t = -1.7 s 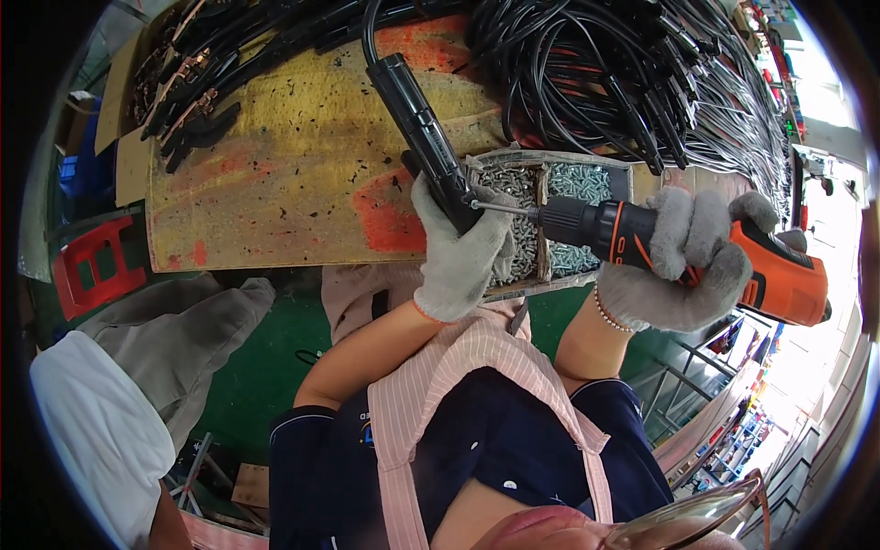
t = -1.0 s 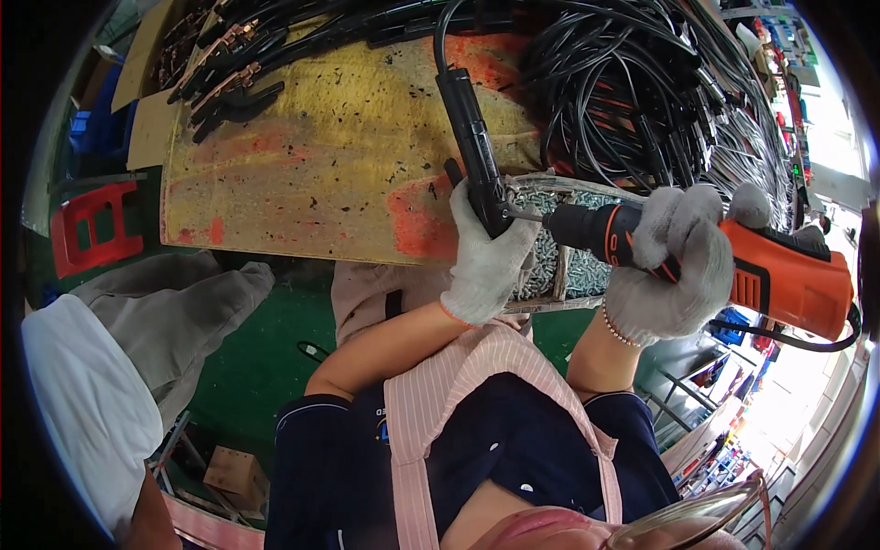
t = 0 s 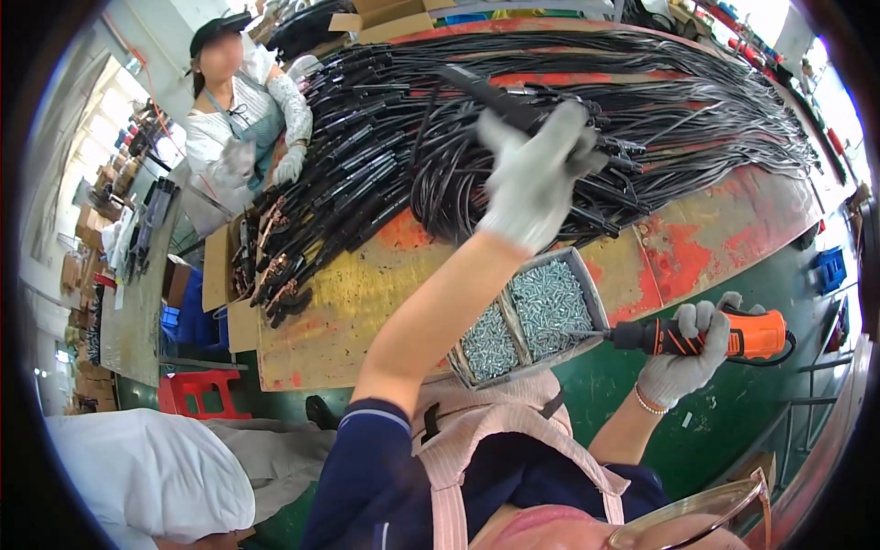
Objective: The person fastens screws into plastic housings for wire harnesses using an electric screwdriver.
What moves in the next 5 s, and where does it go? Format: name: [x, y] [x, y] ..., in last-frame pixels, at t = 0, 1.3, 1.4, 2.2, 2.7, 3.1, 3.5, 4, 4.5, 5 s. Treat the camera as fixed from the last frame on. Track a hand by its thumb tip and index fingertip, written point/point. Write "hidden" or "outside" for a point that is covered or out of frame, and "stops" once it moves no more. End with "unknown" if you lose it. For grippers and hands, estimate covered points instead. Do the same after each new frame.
orange and black electric screwdriver: [701, 337] [549, 260] [549, 260] [549, 260] [549, 260] [549, 260] [549, 260] [549, 260] [549, 260] [558, 286]
black clamp housing with cable: hidden [349, 232] [349, 232] [350, 256] [324, 315] [317, 324] [376, 285] [414, 280] [415, 273] [365, 292]
left hand: [575, 116]/[529, 115] [319, 307]/[307, 299] [316, 310]/[306, 305] [325, 321]/[316, 314] [327, 343]/[316, 335] [324, 311]/[320, 296] [358, 306]/[400, 298] [456, 312]/[405, 269] [460, 307]/[416, 275] [405, 313]/[406, 315]
right hand: [719, 317]/[754, 304] [464, 267]/[448, 237] [419, 277]/[393, 253] [390, 233]/[374, 221] [361, 276]/[347, 281] [350, 296]/[336, 302] [401, 250]/[394, 223] [404, 212]/[411, 213] [393, 211]/[406, 202] [564, 294]/[577, 263]

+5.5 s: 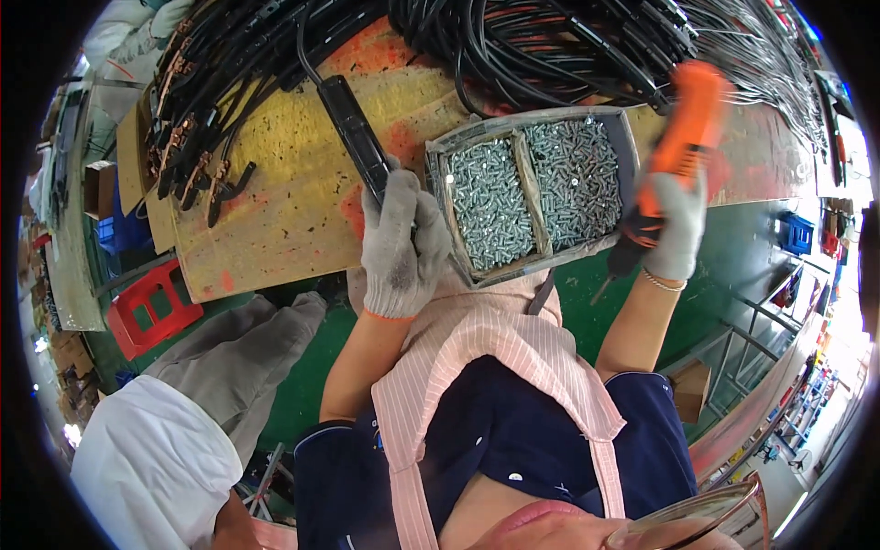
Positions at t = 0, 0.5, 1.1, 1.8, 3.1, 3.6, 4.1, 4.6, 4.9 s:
orange and black electric screwdriver: [670, 172] [675, 189] [654, 168] [662, 202] [655, 185] [723, 230] [697, 207] [715, 207] [651, 165]
black clamp housing with cable: [360, 142] [368, 145] [370, 144] [378, 146] [383, 146] [388, 149] [388, 152] [388, 149] [400, 148]
left hand: [401, 179]/[412, 166] [431, 180]/[410, 158] [432, 183]/[409, 159] [361, 183]/[451, 198] [376, 178]/[441, 199] [459, 197]/[441, 165] [458, 201]/[434, 160] [468, 201]/[431, 160] [479, 208]/[430, 158]
right hand: [663, 177]/[668, 134] [721, 180]/[736, 119] [645, 149]/[685, 101] [734, 200]/[741, 134] [637, 170]/[687, 96] [734, 211]/[753, 195] [693, 181]/[730, 161] [769, 199]/[765, 183] [719, 134]/[709, 114]

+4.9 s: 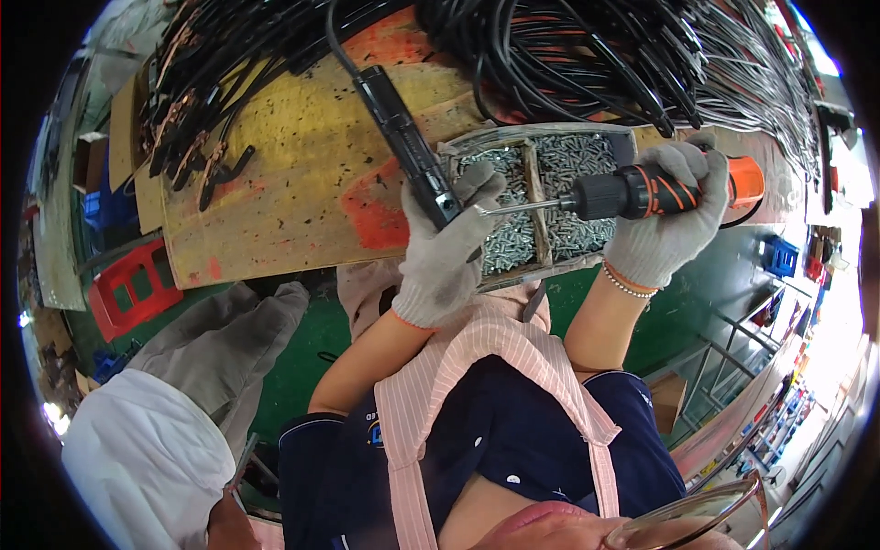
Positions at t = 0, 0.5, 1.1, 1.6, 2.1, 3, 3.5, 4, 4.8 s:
orange and black electric screwdriver: [660, 188] [645, 182] [646, 222] [633, 204] [771, 338] [633, 187] [582, 176] [582, 212] [582, 212]
black clamp housing with cable: [408, 146] [415, 144] [427, 143] [430, 145] [361, 113] hidden hidden hidden hidden
black clamp housing with cable: hidden hidden hidden hidden hidden [341, 38] [341, 38] [378, 38] [322, 182]
left hand: [484, 214]/[439, 159] [495, 215]/[440, 158] [499, 213]/[450, 167] [500, 213]/[450, 169] [459, 188]/[427, 139] [484, 113]/[480, 62] [239, 193]/[233, 185] [220, 233]/[201, 220] [248, 191]/[258, 157]
right hand: [726, 164]/[718, 144] [695, 150]/[698, 135] [657, 176]/[724, 102] [634, 174]/[674, 104] [784, 359]/[819, 323] [622, 188]/[665, 140] [585, 152]/[628, 103] [405, 17]/outside [340, 180]/[316, 139]

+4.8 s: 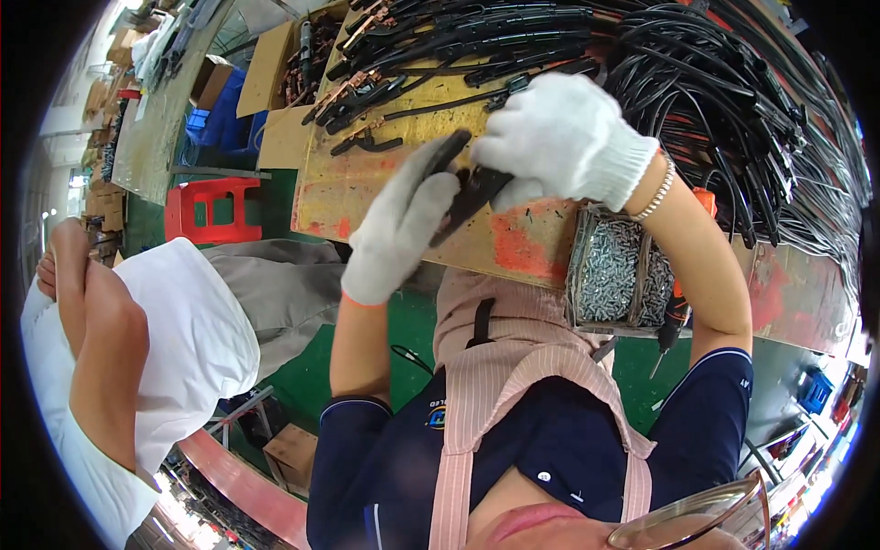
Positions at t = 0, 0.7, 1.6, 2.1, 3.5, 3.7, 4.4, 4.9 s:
orange and black electric screwdriver: [683, 282] [683, 282] [687, 266] [689, 261] [734, 329] [736, 331] [746, 320] [731, 309]
black clamp housing with cable: [474, 192] [583, 189] [509, 134] [515, 166] [525, 169] [525, 168] [557, 195] [559, 201]
left hand: [455, 176]/[458, 152] [566, 190]/[561, 150] [576, 225]/[558, 174] [584, 229]/[571, 199] [591, 234]/[574, 206] [594, 232]/[576, 207] [563, 233]/[602, 262] [558, 231]/[607, 266]
right hand: [514, 200]/[505, 159] [635, 69]/[617, 75] [621, 132]/[652, 71] [675, 275]/[708, 251] [727, 320]/[766, 285] [735, 320]/[771, 285] [773, 316]/[787, 298] [778, 307]/[780, 282]

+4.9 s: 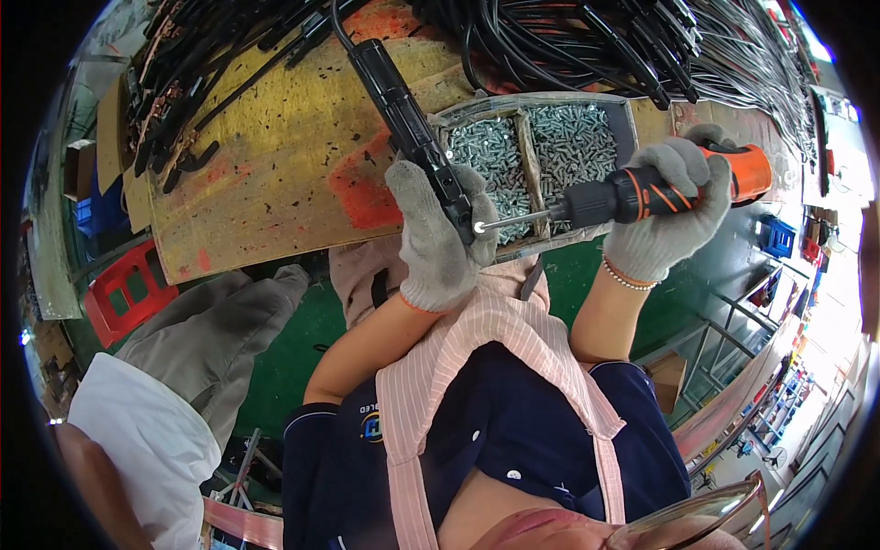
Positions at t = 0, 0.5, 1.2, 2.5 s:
orange and black electric screwdriver: [667, 187] [672, 209] [684, 224] [719, 212]
left hand: [393, 167]/[483, 183] [391, 165]/[477, 182] [400, 162]/[471, 180] [377, 171]/[442, 162]
right hand: [730, 170]/[723, 139] [727, 199]/[736, 156] [654, 201]/[735, 154] [716, 187]/[742, 169]

